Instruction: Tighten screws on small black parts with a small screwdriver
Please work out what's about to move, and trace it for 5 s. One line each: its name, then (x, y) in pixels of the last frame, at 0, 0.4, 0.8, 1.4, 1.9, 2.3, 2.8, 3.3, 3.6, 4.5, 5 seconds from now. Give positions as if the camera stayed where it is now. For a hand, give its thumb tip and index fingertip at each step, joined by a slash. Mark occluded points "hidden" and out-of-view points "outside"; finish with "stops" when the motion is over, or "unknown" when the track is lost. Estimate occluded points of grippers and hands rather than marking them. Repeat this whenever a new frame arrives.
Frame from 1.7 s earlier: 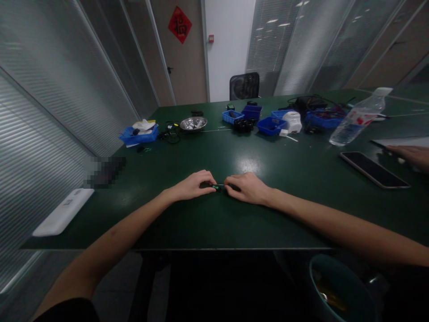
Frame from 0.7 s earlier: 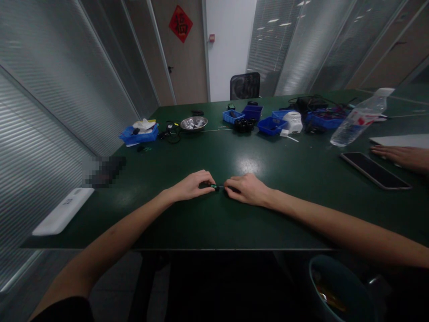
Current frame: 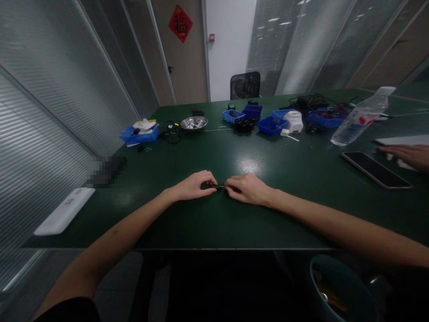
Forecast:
small black-handled screwdriver: (230, 188) (230, 189) (233, 184) (235, 178) stops
small black plastic housing: (208, 185) (208, 185) (209, 183) (209, 191) (145, 156) (142, 158) stops
tiny green circuit board: (214, 186) (214, 186) (224, 208) hidden hidden hidden hidden hidden hidden hidden hidden
left hand: (216, 191)/(217, 189) (215, 192)/(217, 188) (216, 189)/(216, 186) (212, 198)/(218, 195) (151, 158)/(147, 157) (136, 164)/(136, 158) (132, 157)/(132, 156) (138, 154)/(137, 152) (142, 154)/(140, 153) (136, 153)/(135, 151) (138, 153)/(137, 151)
right hand: (228, 190)/(228, 191) (227, 192)/(225, 192) (230, 186)/(227, 186) (231, 180)/(230, 180) (231, 181)/(230, 181) stops

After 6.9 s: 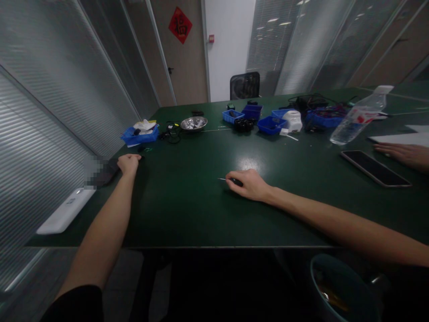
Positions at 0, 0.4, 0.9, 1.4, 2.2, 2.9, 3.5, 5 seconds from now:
small black plastic housing: (141, 158) (141, 158) (141, 158) (142, 158) (210, 180) (209, 181) (211, 182) (210, 185)
left hand: (137, 159)/(139, 157) (137, 159)/(138, 157) (138, 160)/(139, 157) (143, 160)/(143, 159) (211, 182)/(216, 179) (214, 184)/(218, 182) (218, 188)/(222, 181) (218, 193)/(220, 189)

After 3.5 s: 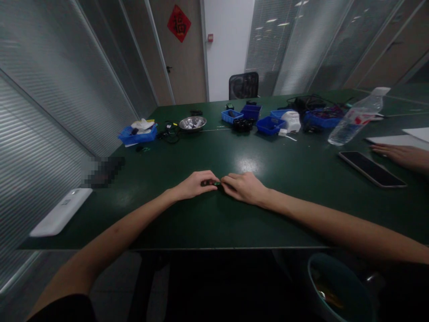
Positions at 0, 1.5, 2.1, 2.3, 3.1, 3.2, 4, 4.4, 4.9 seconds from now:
tiny green circuit board: (216, 184) (216, 188) (213, 184) (214, 185) (207, 188) stops
left hand: (217, 189)/(222, 183) (218, 194)/(219, 191) (213, 189)/(216, 185) (212, 189)/(216, 186) (212, 190)/(216, 187) (209, 186)/(212, 183) (202, 190)/(210, 173) (204, 196)/(209, 169) (205, 196)/(212, 179)

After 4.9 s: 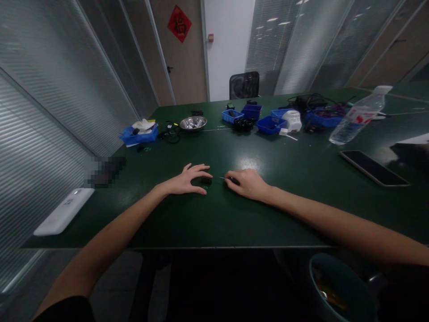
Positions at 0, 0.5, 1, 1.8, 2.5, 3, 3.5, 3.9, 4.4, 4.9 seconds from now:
small black plastic housing: (206, 182) (201, 179) (183, 165) (138, 157) stops
left hand: (206, 194)/(213, 178) (206, 189)/(208, 184) (188, 168)/(189, 165) (140, 159)/(139, 155) (139, 160)/(136, 165) (136, 154)/(131, 153) (141, 155)/(140, 154) (140, 156)/(139, 154) (140, 157)/(137, 156) (139, 156)/(136, 157)

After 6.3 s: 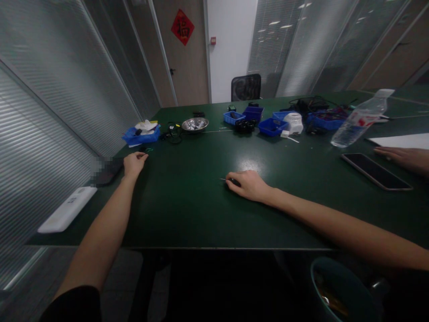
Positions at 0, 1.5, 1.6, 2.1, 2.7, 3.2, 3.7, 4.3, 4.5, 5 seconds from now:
small black plastic housing: (143, 158) (143, 156) (142, 156) (143, 156) (144, 156) (146, 156) (198, 170) (211, 182) stops
left hand: (147, 156)/(145, 155) (149, 155)/(144, 159) (149, 155)/(144, 158) (148, 158)/(146, 158) (151, 157)/(148, 155) (151, 158)/(149, 154) (199, 173)/(202, 165) (216, 189)/(222, 179) (215, 188)/(219, 184) (214, 188)/(217, 185)

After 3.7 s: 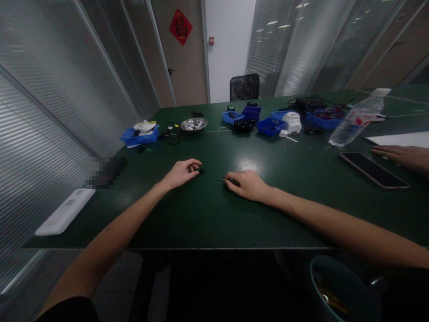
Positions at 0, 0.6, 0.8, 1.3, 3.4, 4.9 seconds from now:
small black plastic housing: (196, 170) (210, 183) (209, 183) (208, 182) (138, 160) (138, 160)
left hand: (198, 173)/(201, 165) (215, 189)/(221, 180) (214, 189)/(218, 185) (213, 189)/(216, 185) (129, 156)/(128, 156) (139, 157)/(138, 155)

